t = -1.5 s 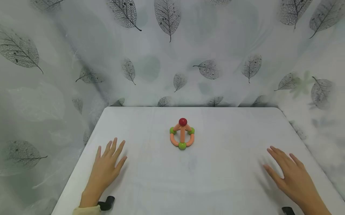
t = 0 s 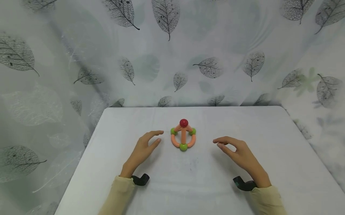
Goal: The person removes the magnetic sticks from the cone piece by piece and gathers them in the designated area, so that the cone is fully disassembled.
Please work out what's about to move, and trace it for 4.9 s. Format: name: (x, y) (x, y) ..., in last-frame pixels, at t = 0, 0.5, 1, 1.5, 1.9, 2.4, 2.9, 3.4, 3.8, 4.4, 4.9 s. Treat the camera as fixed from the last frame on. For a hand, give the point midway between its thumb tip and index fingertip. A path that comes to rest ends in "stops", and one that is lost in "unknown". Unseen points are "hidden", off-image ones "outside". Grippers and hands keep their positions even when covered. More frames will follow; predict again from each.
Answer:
left hand: (163, 136) (170, 126) (177, 123) (181, 126) (184, 127) (185, 128) (185, 128) (183, 127) (183, 129) (185, 131) (184, 132)
right hand: (218, 145) (204, 134) (193, 125) (189, 123) (186, 125) (185, 127) stops

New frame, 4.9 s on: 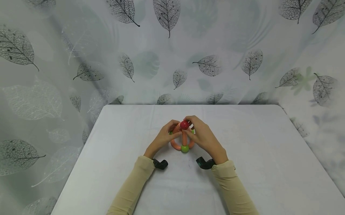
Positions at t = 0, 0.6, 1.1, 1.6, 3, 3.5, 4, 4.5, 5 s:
red magnetic ball: (184, 125) (186, 125) (197, 121) (205, 121) (206, 127) stops
left hand: (183, 129) (184, 129) (184, 130) (183, 131) (180, 130) (174, 134) (183, 140) (189, 145) (189, 146)
right hand: (185, 126) (187, 126) (198, 122) (206, 122) (208, 127) (211, 126) (204, 135) (196, 141) (193, 143)

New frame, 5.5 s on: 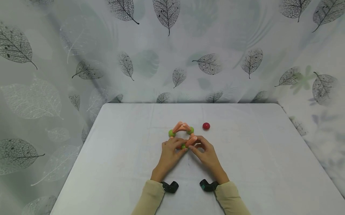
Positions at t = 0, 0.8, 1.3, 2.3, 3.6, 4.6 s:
straight orange magnetic stick: (191, 141) (195, 144) (197, 145) (198, 149) (205, 145) (222, 131)
right hand: (192, 143) (197, 144) (200, 146) (198, 150) (205, 145) (223, 131)

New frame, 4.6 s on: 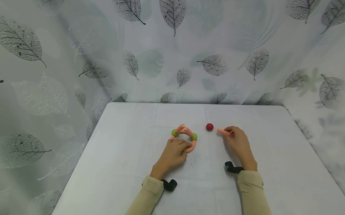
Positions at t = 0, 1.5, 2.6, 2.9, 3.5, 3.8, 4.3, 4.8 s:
straight orange magnetic stick: (188, 131) (188, 131) (189, 135) (195, 134) (201, 138) (204, 140) stops
left hand: (189, 149) (192, 151) (193, 151) (192, 152) (196, 143) (198, 142) stops
right hand: (226, 133) (204, 134) (191, 136) (195, 136) (201, 138) (204, 140) (207, 141) (208, 142)

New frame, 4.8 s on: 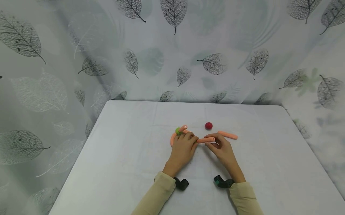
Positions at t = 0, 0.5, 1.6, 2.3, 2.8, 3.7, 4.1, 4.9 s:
straight orange magnetic stick: (206, 140) (206, 141) (208, 145) (217, 145) (225, 144) stops
left hand: (200, 141) (200, 141) (200, 142) (200, 142) (198, 146) (194, 148) (181, 141) (176, 137)
right hand: (208, 140) (208, 142) (212, 147) (221, 148) (229, 145) (231, 146) (231, 144) (207, 139)

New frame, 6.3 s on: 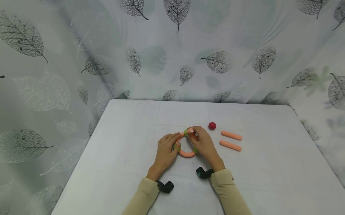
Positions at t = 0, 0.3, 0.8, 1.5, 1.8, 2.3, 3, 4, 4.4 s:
straight orange magnetic stick: (190, 131) (191, 132) (193, 131) (194, 131) (199, 132) (214, 136) (234, 137) (237, 141) (237, 142)
right hand: (189, 133) (189, 133) (190, 134) (192, 133) (198, 135) (218, 139) (239, 140) (244, 144) (244, 144)

